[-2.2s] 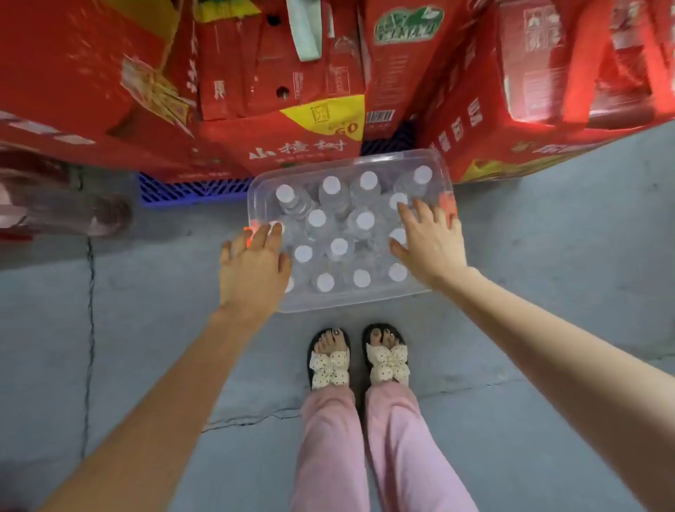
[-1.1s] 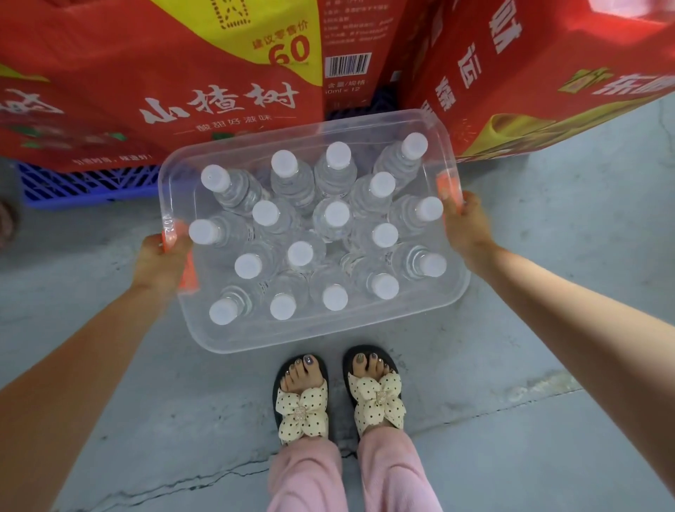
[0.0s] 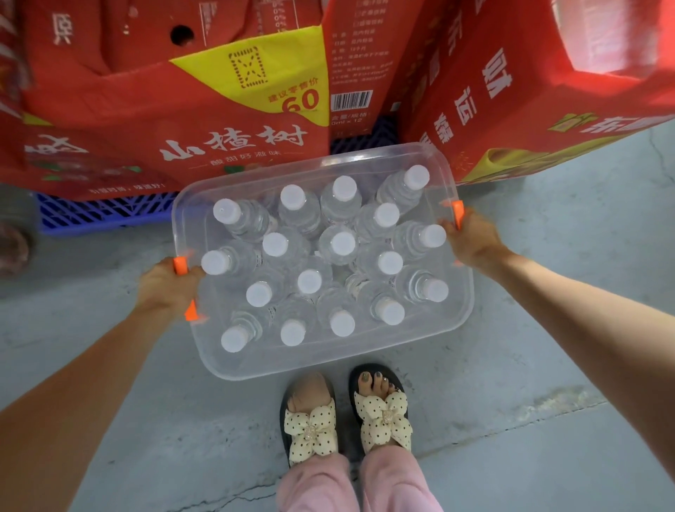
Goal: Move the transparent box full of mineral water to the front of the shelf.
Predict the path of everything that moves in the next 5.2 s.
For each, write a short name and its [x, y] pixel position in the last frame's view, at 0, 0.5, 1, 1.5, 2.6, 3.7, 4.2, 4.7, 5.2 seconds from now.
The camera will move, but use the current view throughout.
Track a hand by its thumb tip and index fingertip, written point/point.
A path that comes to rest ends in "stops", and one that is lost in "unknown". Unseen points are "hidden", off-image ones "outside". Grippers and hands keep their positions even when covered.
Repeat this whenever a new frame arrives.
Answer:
transparent plastic box with orange handles: [323, 261] [362, 316] [484, 427] outside outside outside outside outside outside
left hand: [203, 264]/[194, 276] [202, 295]/[188, 305] [266, 299]/[253, 289] [448, 410]/[453, 414] outside outside outside outside outside
right hand: [440, 217]/[448, 214] [499, 287]/[503, 278] [648, 451]/[646, 403] outside outside outside outside outside outside

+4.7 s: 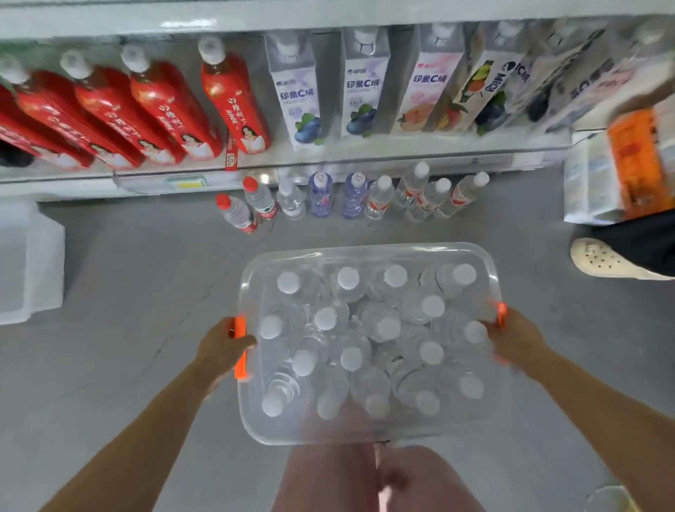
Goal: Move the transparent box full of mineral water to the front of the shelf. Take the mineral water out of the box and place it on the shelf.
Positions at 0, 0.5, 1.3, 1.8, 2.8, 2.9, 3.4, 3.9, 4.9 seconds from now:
transparent plastic box with orange handles: [371, 344] [358, 267] [348, 257] [349, 260] [349, 260] [349, 260] [349, 260] [349, 260] hidden
white-capped mineral water bottle: [299, 287] [299, 287] [299, 287] [299, 287] [299, 221] [300, 221] [295, 217] [256, 140] hidden
white-capped mineral water bottle: [348, 285] [348, 285] [348, 285] [348, 285] [322, 221] [321, 221] [319, 218] [306, 147] hidden
left hand: [251, 341]/[248, 333] [270, 268]/[266, 260] [270, 258]/[268, 252] [268, 242]/[249, 212] [314, 232]/[295, 218] [316, 230]/[295, 218] [312, 226]/[296, 218] [288, 141]/[273, 141] unknown
right hand: [479, 325]/[484, 325] [432, 256]/[436, 256] [418, 252]/[420, 241] [391, 239]/[397, 218] [327, 237]/[331, 209] [325, 237]/[330, 210] [324, 231]/[329, 214] [316, 165]/[333, 154] unknown

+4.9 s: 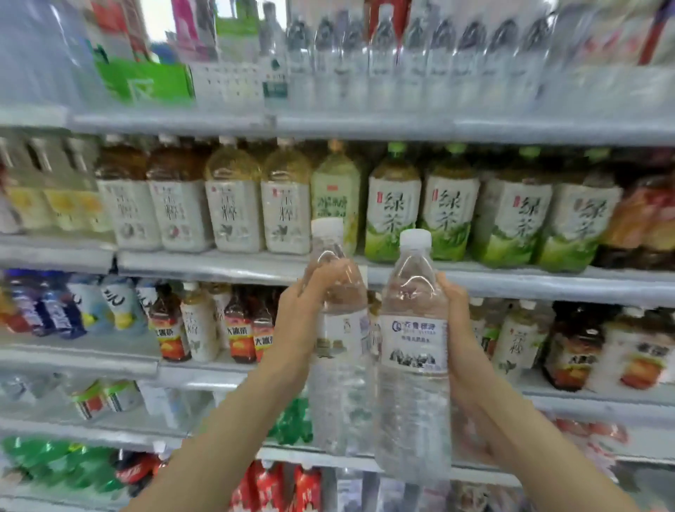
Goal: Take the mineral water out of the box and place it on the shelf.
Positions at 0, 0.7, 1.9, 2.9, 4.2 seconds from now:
white-capped mineral water bottle: [339, 343] [336, 136] [181, 45] [183, 49] [183, 34]
white-capped mineral water bottle: [413, 359] outside outside [218, 11] outside
left hand: [348, 265]/[352, 277] [320, 17]/[338, 57] outside/[153, 0] outside/[154, 4] outside
right hand: [434, 271]/[400, 298] [479, 19]/[430, 51] outside/[276, 0] [290, 88]/[314, 67] [277, 70]/[283, 13]

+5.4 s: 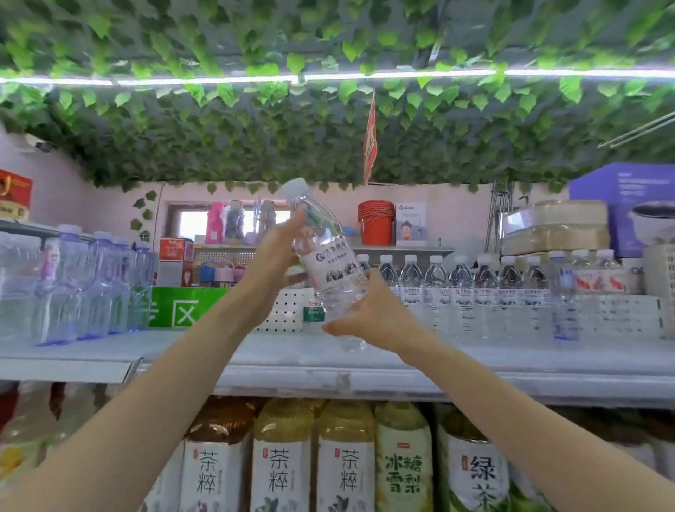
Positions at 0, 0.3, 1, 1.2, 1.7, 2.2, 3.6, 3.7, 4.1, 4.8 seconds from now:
white-capped mineral water bottle: [330, 264] [329, 279] [348, 292] [336, 292] [336, 291] [333, 292] [366, 323] [366, 323] hidden hidden
left hand: [306, 206]/[319, 219] [322, 231]/[306, 232] [297, 325]/[299, 283] [282, 324]/[294, 285] [289, 319]/[297, 302] [285, 325]/[297, 298] [413, 455]/[386, 406] [435, 500]/[399, 445] outside outside
right hand: [319, 328]/[347, 280] [310, 324]/[344, 285] [322, 315]/[346, 303] [317, 316]/[343, 304] [323, 319]/[359, 293] [315, 322]/[354, 283] [429, 470]/[418, 410] outside/[445, 447] outside outside

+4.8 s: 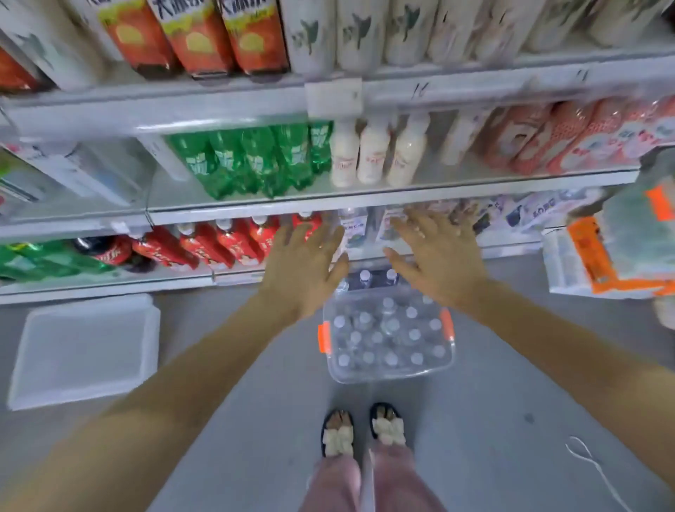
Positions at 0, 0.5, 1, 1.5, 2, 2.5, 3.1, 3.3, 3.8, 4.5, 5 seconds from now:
white-capped mineral water bottle: hidden hidden [344, 325] [346, 324] [347, 323] [347, 312] [339, 287] [339, 279] [281, 114] hidden hidden
white-capped mineral water bottle: [365, 321] [365, 321] [365, 321] [365, 321] [362, 320] [366, 313] [367, 293] [372, 283] [407, 109] hidden hidden
left hand: [338, 258]/[328, 243] [347, 342]/[341, 335] [344, 338]/[336, 333] [346, 326]/[341, 305] [352, 331]/[342, 311] [356, 315]/[345, 301] [347, 264]/[343, 256] [349, 245]/[347, 240] outside unknown
right hand: [390, 255]/[400, 237] [384, 342]/[394, 326] [369, 347]/[375, 331] [363, 330]/[356, 306] [359, 329]/[361, 310] [359, 318]/[365, 306] [359, 270]/[358, 266] [362, 251]/[357, 241] outside/[355, 23] unknown

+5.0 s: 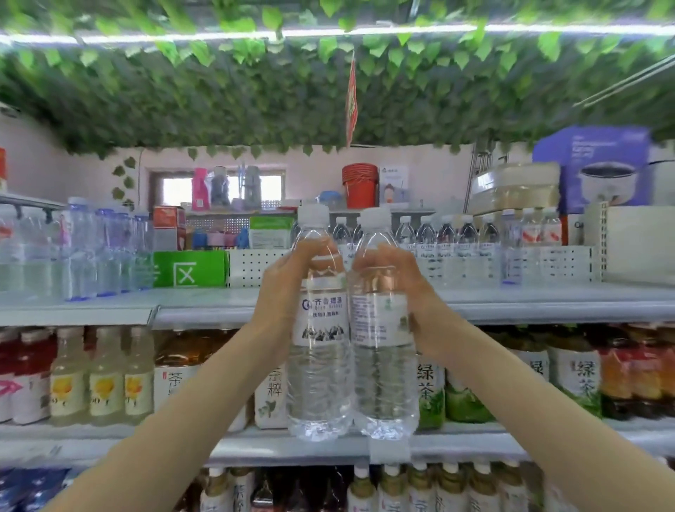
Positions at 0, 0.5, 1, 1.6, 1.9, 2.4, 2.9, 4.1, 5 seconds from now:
white-capped mineral water bottle: [319, 325] [343, 299] [303, 252] [287, 247] [298, 251] [301, 257] [299, 258] [317, 246] [366, 231]
white-capped mineral water bottle: [383, 325] [412, 303] [379, 242] [347, 250] [348, 249] [344, 251] [343, 252] [333, 243] [333, 243]
left hand: [337, 244]/[344, 257] [347, 230]/[350, 239] [290, 203]/[298, 215] [269, 208]/[273, 215] [287, 219]/[287, 223] [286, 221]/[289, 229] [280, 224]/[285, 232] [301, 211]/[307, 219] [330, 272]/[323, 249]
right hand: [363, 250]/[339, 271] [386, 236]/[361, 255] [386, 195]/[385, 212] [335, 225]/[364, 229] [345, 280]/[363, 267] [336, 276]/[360, 257] [339, 276]/[363, 254] [336, 233]/[358, 215] [342, 259]/[356, 241]

